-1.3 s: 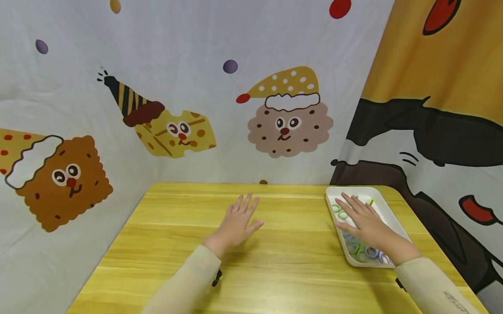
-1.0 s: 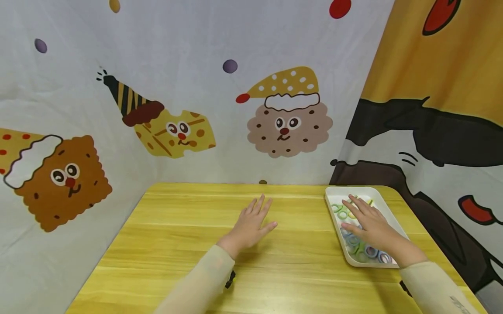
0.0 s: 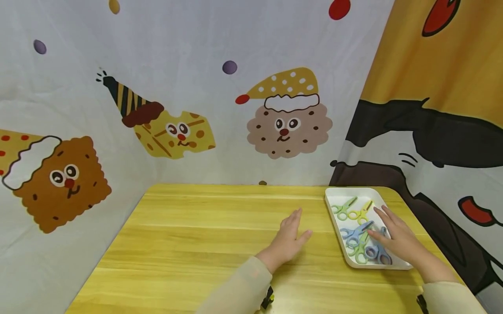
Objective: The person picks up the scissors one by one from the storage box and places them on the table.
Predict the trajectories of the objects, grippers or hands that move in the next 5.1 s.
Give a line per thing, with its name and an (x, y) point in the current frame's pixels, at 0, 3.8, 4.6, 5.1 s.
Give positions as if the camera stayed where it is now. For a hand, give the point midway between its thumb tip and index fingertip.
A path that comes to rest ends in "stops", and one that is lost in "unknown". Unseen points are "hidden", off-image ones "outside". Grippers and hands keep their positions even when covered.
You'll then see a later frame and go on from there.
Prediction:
white plastic storage tray: (367, 227) (358, 226) (344, 226) (336, 224)
blue safety scissors: (380, 249) (365, 249) (351, 247) (343, 246)
left hand: (308, 219) (331, 241) (317, 240) (309, 240)
right hand: (375, 220) (397, 246) (382, 244) (373, 243)

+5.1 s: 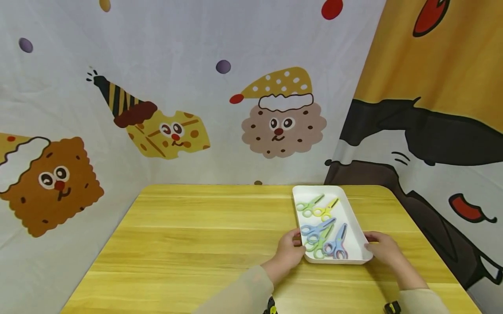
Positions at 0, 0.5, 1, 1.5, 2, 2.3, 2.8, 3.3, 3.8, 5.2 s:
white plastic storage tray: (331, 223) (324, 223) (318, 223) (310, 223) (301, 223) (297, 223) (290, 223) (281, 223) (276, 223) (270, 223)
blue safety scissors: (338, 244) (331, 244) (325, 243) (316, 243) (308, 243) (302, 243) (295, 243) (287, 243) (282, 243) (276, 243)
left hand: (305, 239) (297, 240) (292, 240) (283, 240) (274, 240) (269, 240) (261, 239) (252, 239) (247, 239) (241, 239)
right hand: (367, 241) (359, 241) (354, 239) (344, 239) (336, 240) (330, 240) (322, 240) (314, 240) (308, 240) (302, 240)

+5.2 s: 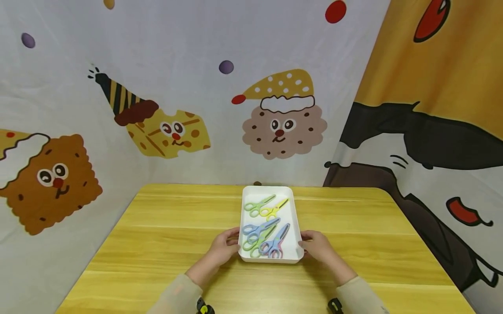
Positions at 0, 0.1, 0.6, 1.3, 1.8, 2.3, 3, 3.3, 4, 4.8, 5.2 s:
blue safety scissors: (276, 243) (276, 243) (276, 243) (276, 243) (276, 243) (276, 243) (277, 242) (278, 241) (278, 240) (276, 225) (274, 223)
left hand: (241, 239) (241, 239) (241, 239) (245, 233) (270, 233) (281, 234) (278, 246) (277, 249) (279, 250) (276, 238) (274, 235)

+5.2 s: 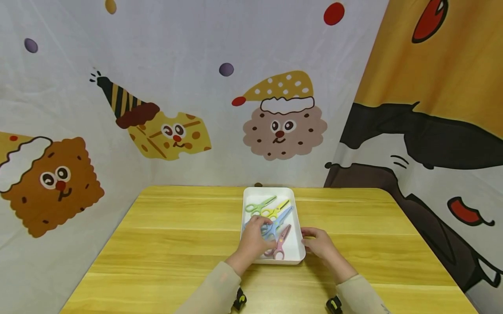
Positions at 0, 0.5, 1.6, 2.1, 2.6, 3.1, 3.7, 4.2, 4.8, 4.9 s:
blue safety scissors: (275, 224) (270, 221) (247, 211) (239, 209) (231, 209) (225, 209) (221, 210) stops
left hand: (275, 236) (270, 231) (248, 218) (240, 216) (233, 215) (226, 215) (223, 217) (224, 218) stops

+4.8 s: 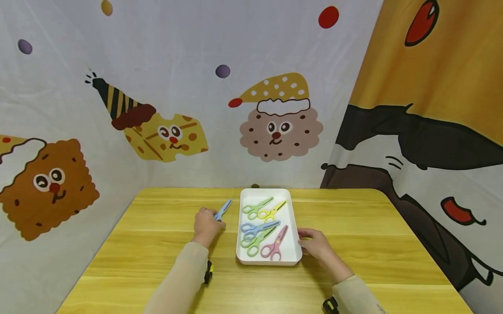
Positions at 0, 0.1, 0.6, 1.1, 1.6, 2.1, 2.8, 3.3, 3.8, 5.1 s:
left hand: (221, 222) (221, 222) (221, 224) (221, 223) (220, 213) (224, 206) (242, 209) (258, 215) (270, 222) (281, 250)

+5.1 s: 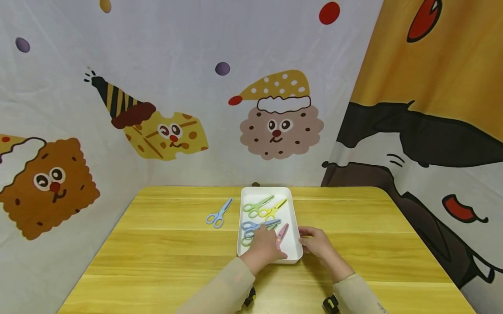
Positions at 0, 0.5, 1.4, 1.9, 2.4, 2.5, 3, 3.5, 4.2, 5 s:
pink safety scissors: (279, 241) (282, 240) (281, 240) (278, 233) (274, 224) (273, 223) (270, 219) (264, 215) (254, 212) (240, 211)
left hand: (282, 248) (285, 252) (281, 252) (278, 246) (274, 236) (273, 235) (272, 229) (266, 225) (256, 221) (241, 218)

